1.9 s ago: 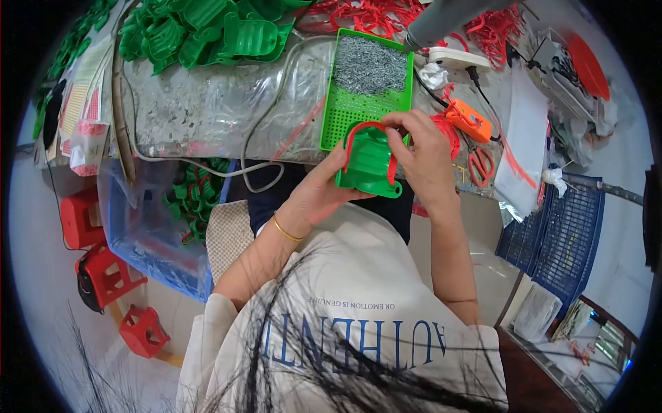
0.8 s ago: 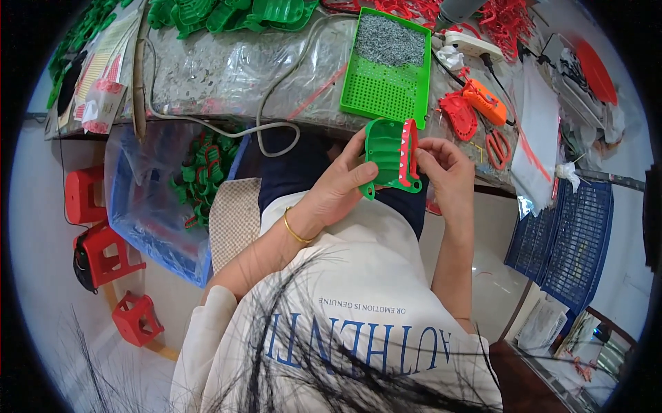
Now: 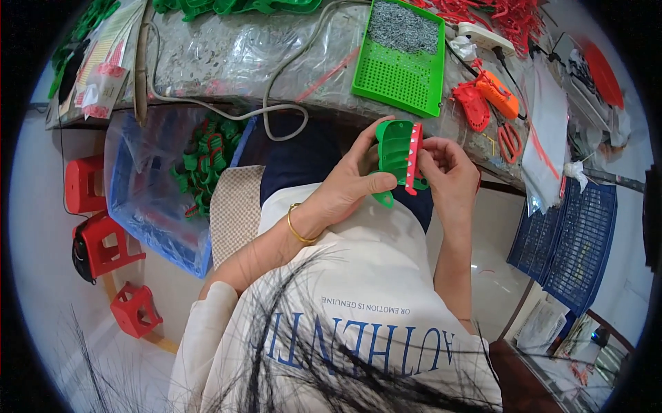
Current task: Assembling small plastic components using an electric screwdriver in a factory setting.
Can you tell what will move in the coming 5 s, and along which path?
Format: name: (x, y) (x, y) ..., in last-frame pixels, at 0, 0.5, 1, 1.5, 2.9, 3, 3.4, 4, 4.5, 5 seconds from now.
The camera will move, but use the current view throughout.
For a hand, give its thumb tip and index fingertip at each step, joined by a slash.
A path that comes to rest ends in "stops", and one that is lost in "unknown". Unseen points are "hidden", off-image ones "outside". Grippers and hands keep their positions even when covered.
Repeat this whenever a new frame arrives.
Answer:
green plastic toy jaw: (394, 157) (394, 158) (392, 172) (382, 167) hidden hidden hidden (387, 142) (387, 144) (393, 141)
red U-shaped teeth strip: (417, 129) (408, 132) (399, 135) (389, 134) hidden hidden hidden (391, 111) (392, 112) (397, 107)
gray electric screwdriver: outside outside outside outside (494, 52) (491, 52) (488, 55) (513, 68) (496, 73) (509, 85)
left hand: (398, 180)/(392, 123) (411, 186)/(394, 125) (375, 153)/(405, 138) (363, 152)/(391, 134) unknown
right hand: (421, 152)/(423, 144) (419, 154)/(423, 149) (423, 170)/(416, 141) (496, 109)/(510, 92) (452, 40)/(456, 34) (449, 39)/(452, 36) (446, 41)/(451, 38) (465, 45)/(465, 37) (439, 55)/(440, 46) (451, 57)/(448, 47)

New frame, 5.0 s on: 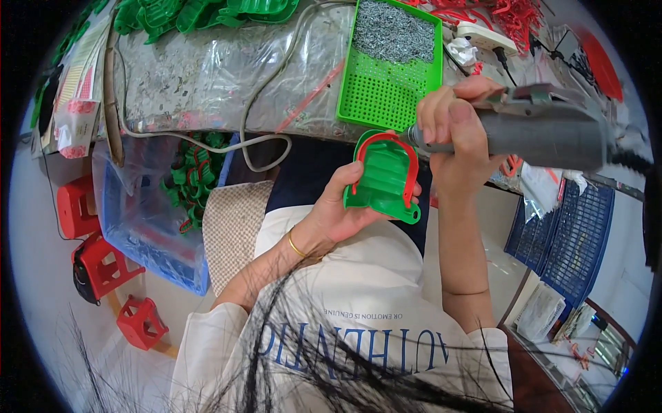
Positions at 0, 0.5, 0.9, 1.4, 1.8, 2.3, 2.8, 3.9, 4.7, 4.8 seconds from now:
green plastic toy jaw: (384, 178) (375, 173) (376, 172) (377, 174) (375, 172) (377, 173) (376, 179) (372, 172) (371, 186) (371, 187)
red U-shaped teeth strip: (388, 137) (381, 137) (382, 137) (381, 138) (379, 136) (381, 134) (382, 143) (377, 134) (362, 144) (362, 143)
gray electric screwdriver: (522, 130) (515, 69) (496, 58) (526, 79) (518, 168) (514, 180) (574, 126) (521, 84) (441, 159) (438, 166)
left hand: (355, 161)/(406, 162) (351, 154)/(397, 162) (353, 154)/(396, 162) (354, 155)/(396, 160) (353, 153)/(391, 154) (350, 154)/(389, 152) (353, 160)/(393, 165) (341, 142)/(394, 154) (346, 145)/(388, 144) (347, 145)/(387, 145)
right hand: (457, 98)/(454, 82) (464, 53)/(468, 45) (446, 46)/(448, 41) (473, 53)/(476, 44) (454, 141)/(453, 121) (446, 152)/(448, 137) (498, 98)/(500, 80) (473, 56)/(472, 47) (380, 124)/(379, 103) (380, 128)/(378, 109)

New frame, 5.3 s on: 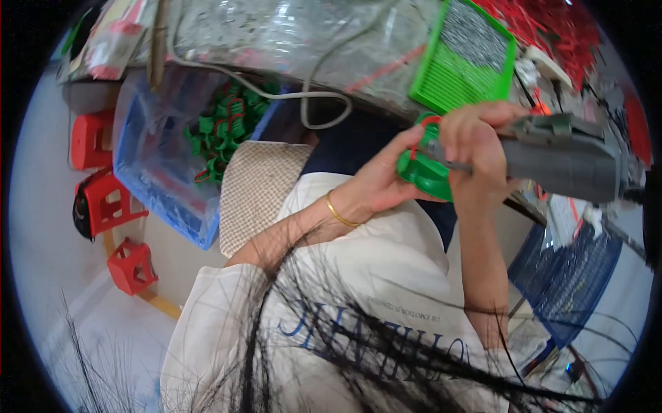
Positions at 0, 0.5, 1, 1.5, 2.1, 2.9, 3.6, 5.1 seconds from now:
green plastic toy jaw: (424, 170) (237, 150) hidden hidden hidden hidden hidden hidden
red U-shaped teeth strip: (429, 122) (241, 121) hidden hidden hidden hidden hidden hidden
gray electric screwdriver: (543, 160) (591, 112) hidden hidden hidden hidden hidden hidden
green plastic toy jaw: outside outside outside outside outside (375, 30) (369, 97) (459, 109)
red U-shaped teeth strip: hidden hidden hidden hidden hidden (505, 108) (457, 70) (474, 86)
left hand: (416, 125)/(445, 132) (211, 141)/(246, 127) (280, 66)/(294, 46) outside outside (363, 28)/(377, 5) (358, 65)/(389, 61) (456, 110)/(447, 70)

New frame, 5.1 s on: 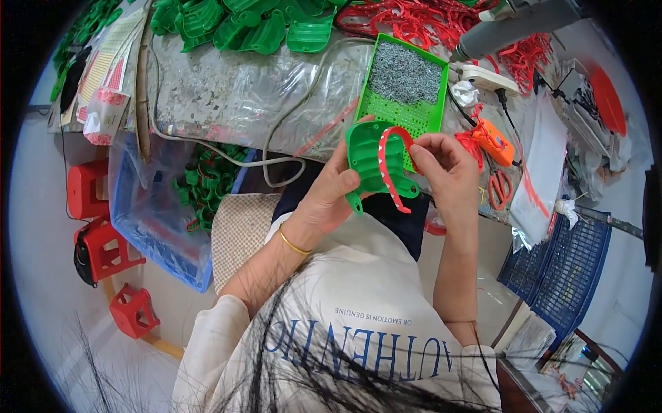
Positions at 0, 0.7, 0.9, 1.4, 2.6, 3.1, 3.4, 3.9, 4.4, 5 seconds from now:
gray electric screwdriver: (512, 28) (512, 28) (512, 28) (512, 28) (536, 51) (567, 117) (564, 126) (515, 125) (490, 120) (512, 135)
green plastic toy jaw: (374, 160) (372, 163) (370, 162) (372, 165) (388, 206) (391, 209) (390, 209) (385, 204) (383, 201) (382, 199)
red U-shaped teeth strip: (393, 131) (394, 129) (390, 130) (379, 132) (397, 172) (400, 178) (399, 179) (393, 173) (391, 172) (390, 168)
left hand: (357, 172)/(369, 122) (364, 186)/(365, 122) (366, 189)/(366, 123) (383, 191)/(365, 126) (373, 191)/(411, 198) (378, 196)/(411, 203) (375, 196)/(407, 202) (369, 190)/(403, 197) (365, 186)/(401, 193) (364, 182)/(401, 190)
right hand: (413, 150)/(413, 144) (405, 153)/(405, 149) (403, 153)/(403, 150) (400, 156)/(402, 153) (523, 78)/(479, 12) (531, 117)/(523, 75) (568, 145)/(525, 75) (467, 109)/(475, 100) (449, 106)/(456, 102) (469, 110)/(475, 104)

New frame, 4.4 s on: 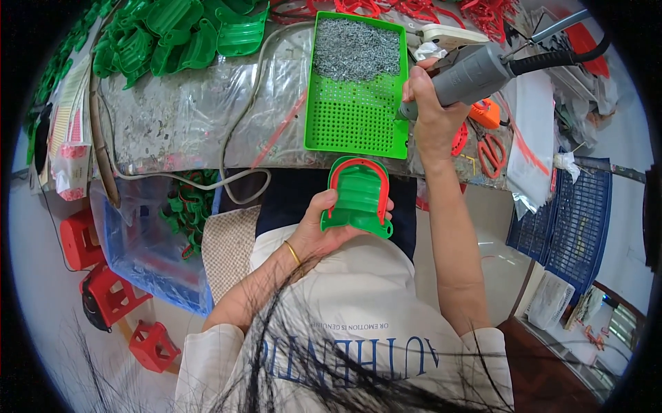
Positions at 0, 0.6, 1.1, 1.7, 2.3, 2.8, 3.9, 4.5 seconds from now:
gray electric screwdriver: (463, 78) (495, 91) (475, 118) (483, 134) (470, 72) (463, 71) (484, 192) (475, 214)
right hand: (412, 72)/(419, 66) (435, 71)/(440, 62) (397, 104)/(400, 88) (402, 118)/(407, 95) (415, 64)/(420, 55) (410, 66)/(415, 59) (414, 178)/(416, 157) (423, 192)/(425, 171)

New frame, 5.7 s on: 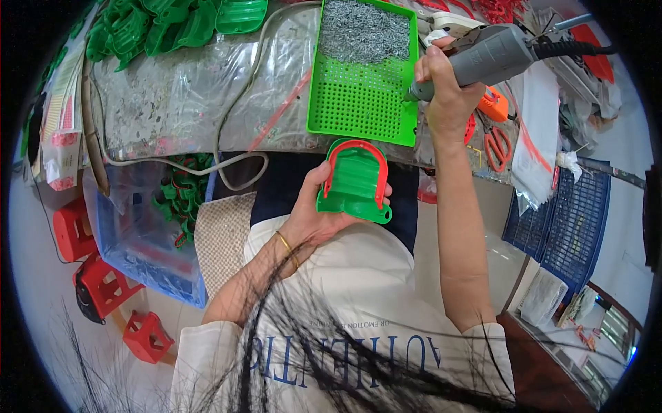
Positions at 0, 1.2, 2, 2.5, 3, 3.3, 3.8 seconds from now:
gray electric screwdriver: (481, 59) (451, 139) (567, 47) outside outside stops
green plastic toy jaw: (355, 182) (355, 197) (196, 214) hidden hidden hidden hidden
red U-shaped teeth strip: (359, 144) (341, 154) (192, 188) hidden hidden hidden hidden
green plastic toy jaw: (241, 15) (241, 15) (241, 15) (241, 15) (241, 15) (252, 8) (225, 27)
left hand: (325, 157)/(377, 164) (329, 154)/(369, 153) (175, 213)/(194, 196) (201, 207)/(205, 192) (248, 46)/(244, 25) (244, 37)/(239, 33) (222, 55)/(219, 53)
right hand: (429, 49)/(435, 42) (340, 148)/(346, 132) (521, 26)/(513, 6) (516, 16)/outside outside outside outside

